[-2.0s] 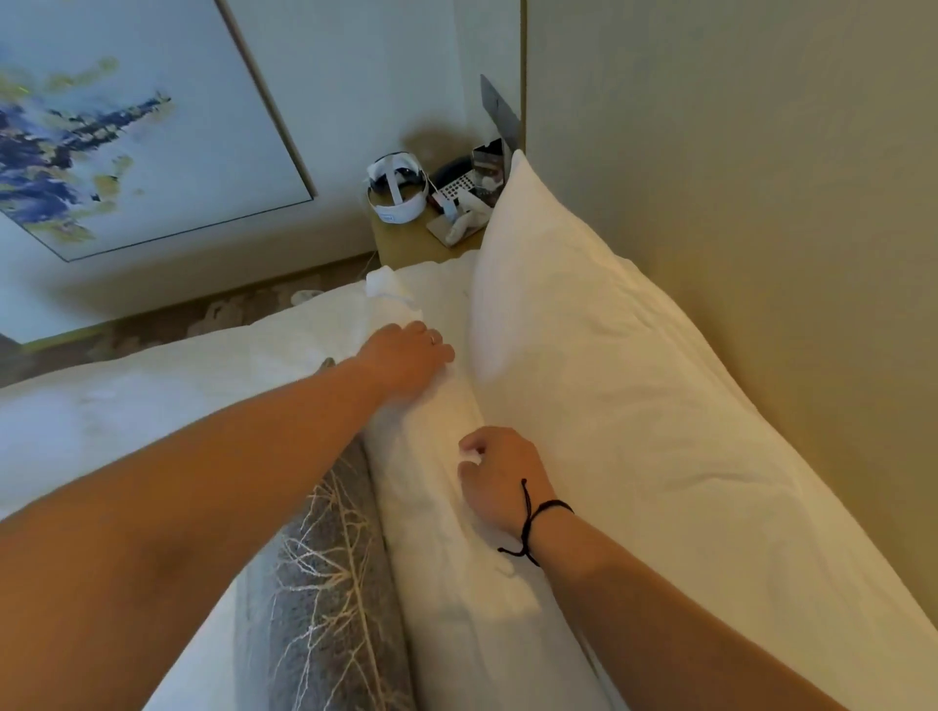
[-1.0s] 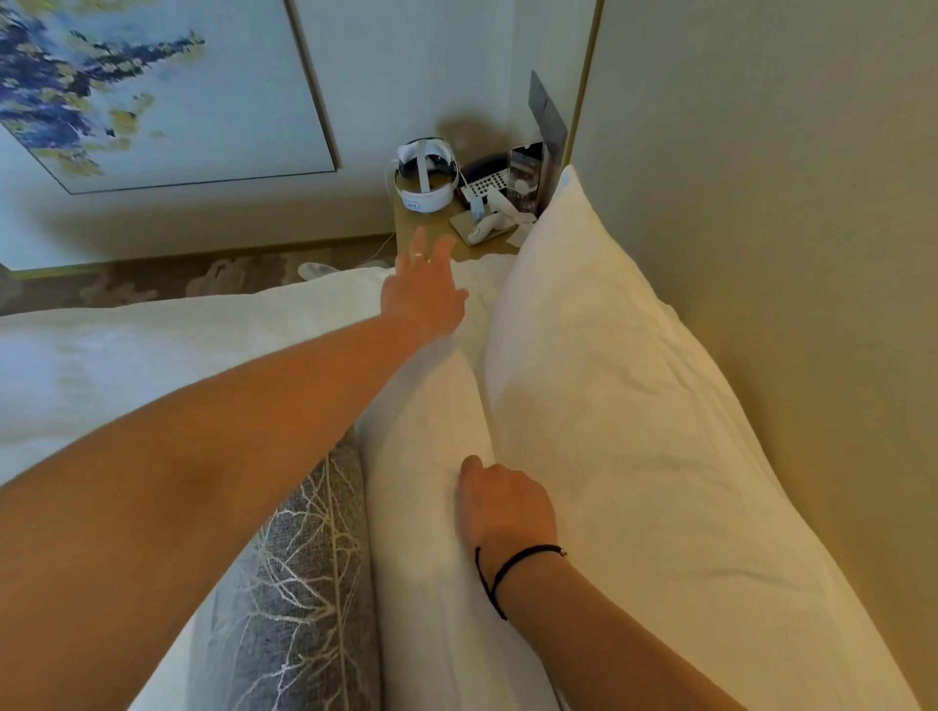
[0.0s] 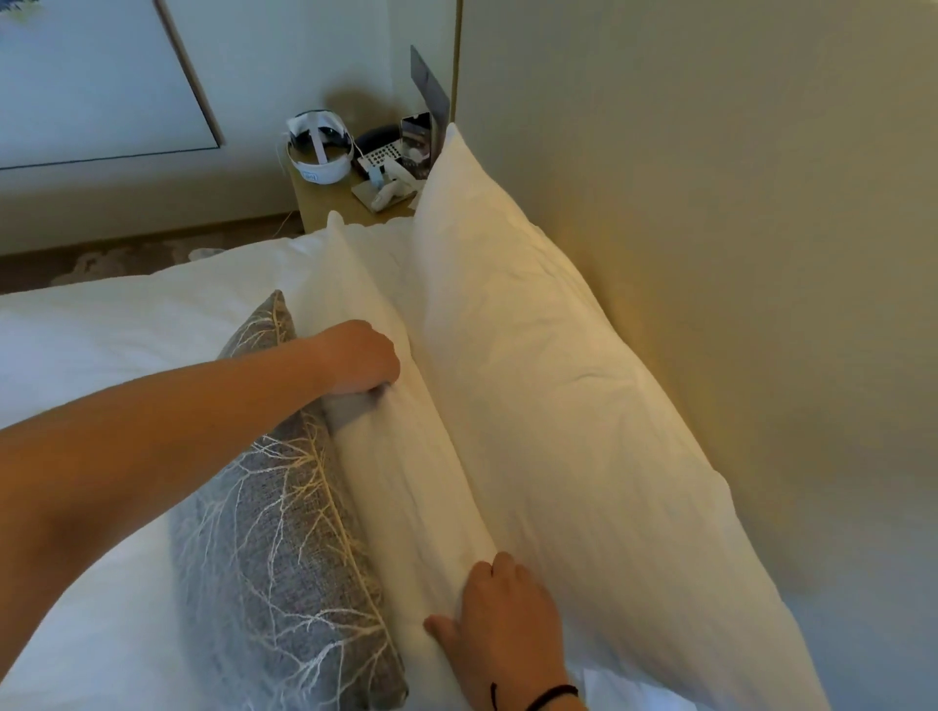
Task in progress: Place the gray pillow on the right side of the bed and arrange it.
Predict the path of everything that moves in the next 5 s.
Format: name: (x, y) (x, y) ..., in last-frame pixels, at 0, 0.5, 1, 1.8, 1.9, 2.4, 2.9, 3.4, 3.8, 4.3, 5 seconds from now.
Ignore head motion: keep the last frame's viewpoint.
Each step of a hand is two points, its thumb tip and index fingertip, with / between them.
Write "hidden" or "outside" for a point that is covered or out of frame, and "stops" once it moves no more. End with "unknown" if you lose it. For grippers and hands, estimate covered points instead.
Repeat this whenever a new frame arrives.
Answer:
gray branch-patterned cushion: (286, 520) (286, 520) (286, 520) (286, 520) (286, 520) (286, 520) (287, 524) (351, 492) (345, 487) (323, 473) (311, 486)
smaller white pillow: (403, 462) (398, 457) (401, 465) (419, 484) (415, 485) (394, 453) (394, 453) (394, 453) (394, 453) (440, 453) (434, 470)
left hand: (375, 379)/(380, 381) (377, 356)/(387, 347) (390, 393)/(408, 398) (456, 463)/(443, 452) (438, 451)/(427, 444) (374, 471)/(390, 441) (219, 528)/(189, 506) (288, 447)/(287, 450) (283, 450)/(275, 449) (380, 480)/(309, 418) (383, 437)/(354, 394)
right hand: (422, 613)/(468, 589) (461, 592)/(470, 605) (458, 625)/(487, 627) (566, 692)/outside (561, 692)/outside (377, 604)/(400, 572) (230, 571)/(233, 492) (359, 472)/(339, 463) (332, 469)/(327, 458) (490, 547)/(484, 532) (482, 485)/(459, 448)

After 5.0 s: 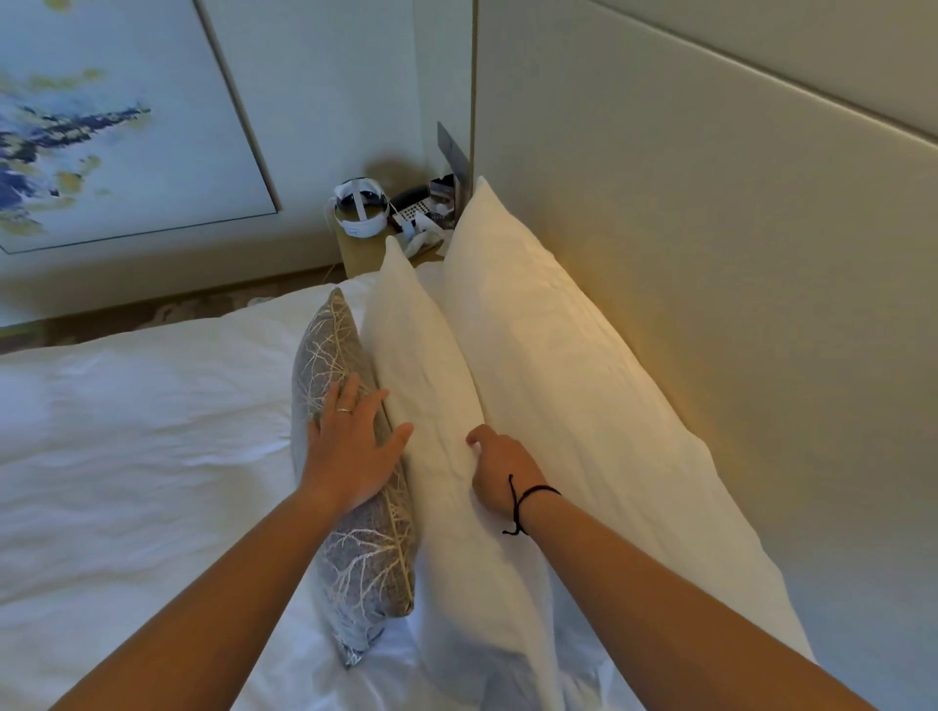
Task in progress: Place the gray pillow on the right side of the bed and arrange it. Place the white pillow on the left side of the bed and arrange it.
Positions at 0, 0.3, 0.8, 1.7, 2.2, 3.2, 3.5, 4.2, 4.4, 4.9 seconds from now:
smaller white pillow: (451, 462) (444, 453) (452, 432) (446, 451) (431, 443) (452, 528) (508, 548) outside hidden hidden
left hand: (407, 422)/(385, 391) (403, 381)/(405, 359) (470, 354)/(472, 362) (481, 396)/(461, 390) (500, 503)/(472, 445) (530, 590)/(494, 525) (617, 672)/(565, 602) outside outside unknown
right hand: (488, 466)/(470, 438) (478, 437)/(465, 420) (513, 423)/(494, 418) (466, 563)/(506, 524) (494, 633)/(516, 639) (581, 705)/outside outside outside unknown

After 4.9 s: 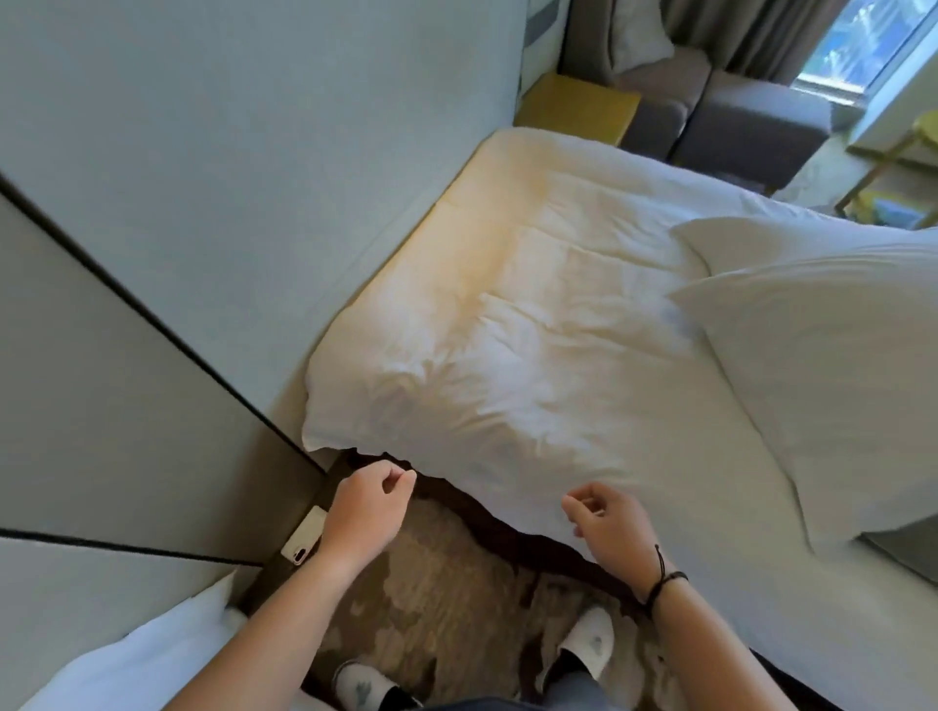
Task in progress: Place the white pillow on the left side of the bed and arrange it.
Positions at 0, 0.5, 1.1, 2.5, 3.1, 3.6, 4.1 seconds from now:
large white pillow: (843, 374) (843, 374) (843, 374) (850, 343) (868, 391) (844, 394) (814, 400)
left hand: (410, 470)/(408, 499) (743, 427)/(734, 448) (909, 418)/(905, 412) outside outside (875, 342)/(871, 339) (912, 386)/(878, 344)
right hand: (563, 499)/(564, 509) (838, 479)/(837, 487) outside outside outside outside outside

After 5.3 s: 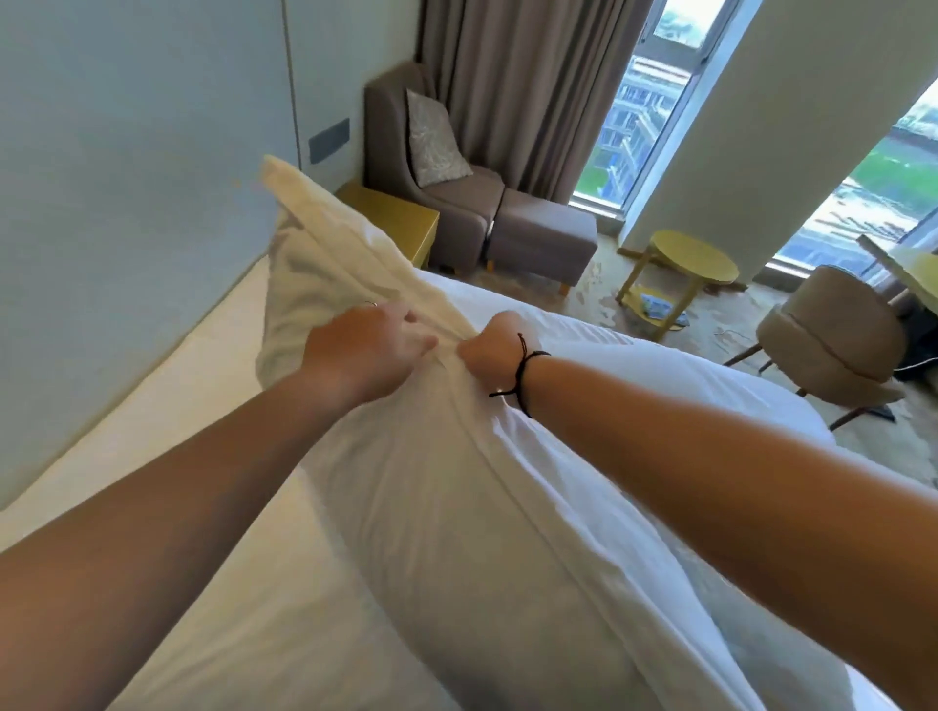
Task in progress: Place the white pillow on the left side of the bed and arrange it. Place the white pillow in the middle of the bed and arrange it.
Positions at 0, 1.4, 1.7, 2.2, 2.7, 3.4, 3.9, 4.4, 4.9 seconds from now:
large white pillow: (469, 491) (301, 524) (298, 508) (223, 426) (69, 279) (68, 281) outside outside (72, 293)
left hand: (436, 330)/(418, 322) (209, 601)/(206, 614) (167, 548)/(180, 574) (151, 393)/(140, 418) outside outside outside outside (90, 346)/(96, 319)
right hand: (473, 350)/(483, 354) (257, 471)/(248, 478) (265, 427)/(265, 438) (271, 318)/(258, 327) (149, 154)/(136, 157) (123, 341)/(194, 323) (53, 306)/(150, 310) (61, 391)/(140, 369) (274, 392)/(309, 385)

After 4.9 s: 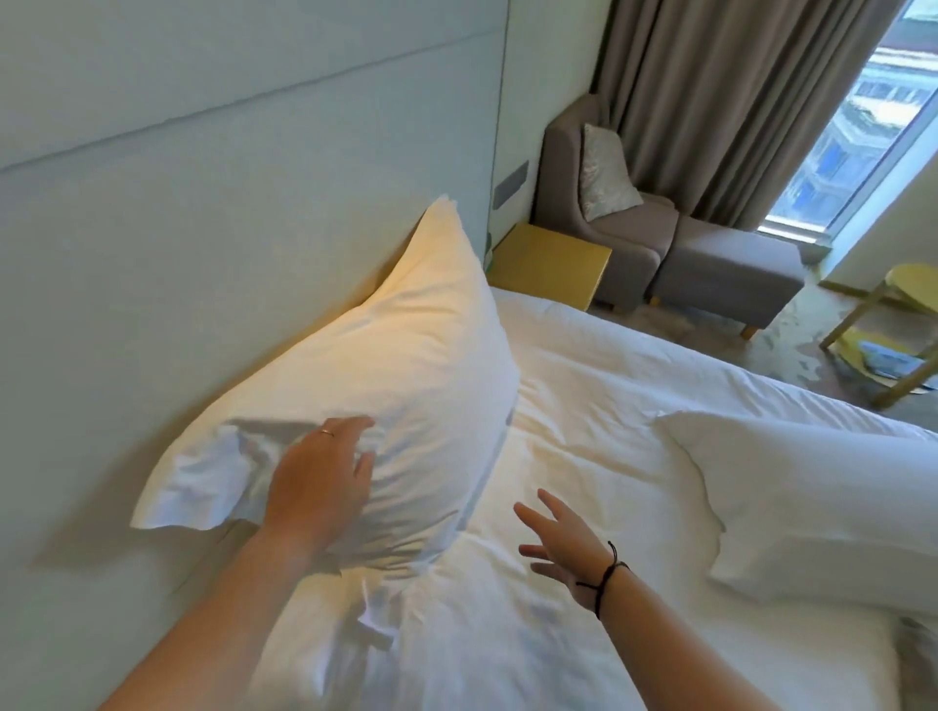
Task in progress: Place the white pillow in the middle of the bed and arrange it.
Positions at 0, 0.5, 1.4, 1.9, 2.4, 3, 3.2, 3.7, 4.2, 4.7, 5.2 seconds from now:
large white pillow: (374, 418) (355, 393) stops
smaller white pillow: (828, 506) (828, 506) (857, 522) (830, 542) (827, 633) (747, 613) (749, 613) (763, 607) (623, 523) (517, 508) (500, 496)
left hand: (367, 454)/(371, 424) (625, 566)/(625, 561) (683, 614)/(681, 594) (819, 650)/(812, 625) outside/(894, 690) (654, 628)/(653, 634) (646, 624)/(648, 630) (643, 574)/(663, 589) (609, 403)/(564, 363) (482, 517)/(445, 508) (396, 519)/(385, 546)
right hand: (515, 505)/(537, 489) (735, 612)/(736, 614) (759, 556)/(754, 555) (855, 655)/(844, 655) (883, 689)/outside (855, 688)/(845, 601) (840, 654)/(828, 609) (874, 627)/(876, 628) (699, 457)/(718, 463) (517, 452)/(521, 459) (485, 507)/(505, 468)

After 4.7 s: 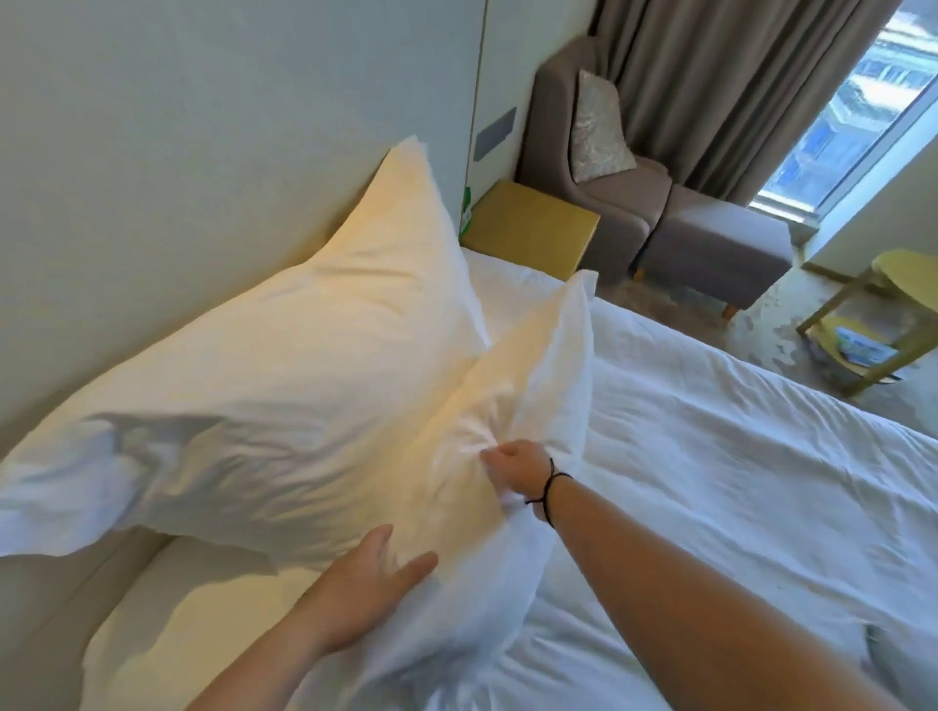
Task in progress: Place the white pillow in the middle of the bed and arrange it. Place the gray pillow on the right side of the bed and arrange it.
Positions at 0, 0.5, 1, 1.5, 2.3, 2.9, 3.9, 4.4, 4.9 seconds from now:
smaller white pillow: (484, 498) (464, 485) (472, 480) (447, 467) stops
gray branch-patterned cushion: (901, 667) (901, 667) (901, 667) (901, 667) outside outside outside (749, 550) (644, 513)
left hand: (434, 547)/(394, 519) (333, 531)/(316, 567) (411, 556)/(398, 531) outside outside outside outside/(668, 706) (670, 604)/(658, 649) (494, 640)/(465, 591)
right hand: (484, 453)/(489, 461) (443, 518)/(470, 468) (524, 616)/(540, 573) outside outside outside (803, 651)/(783, 631) (775, 447)/(743, 450) (558, 522)/(553, 468)

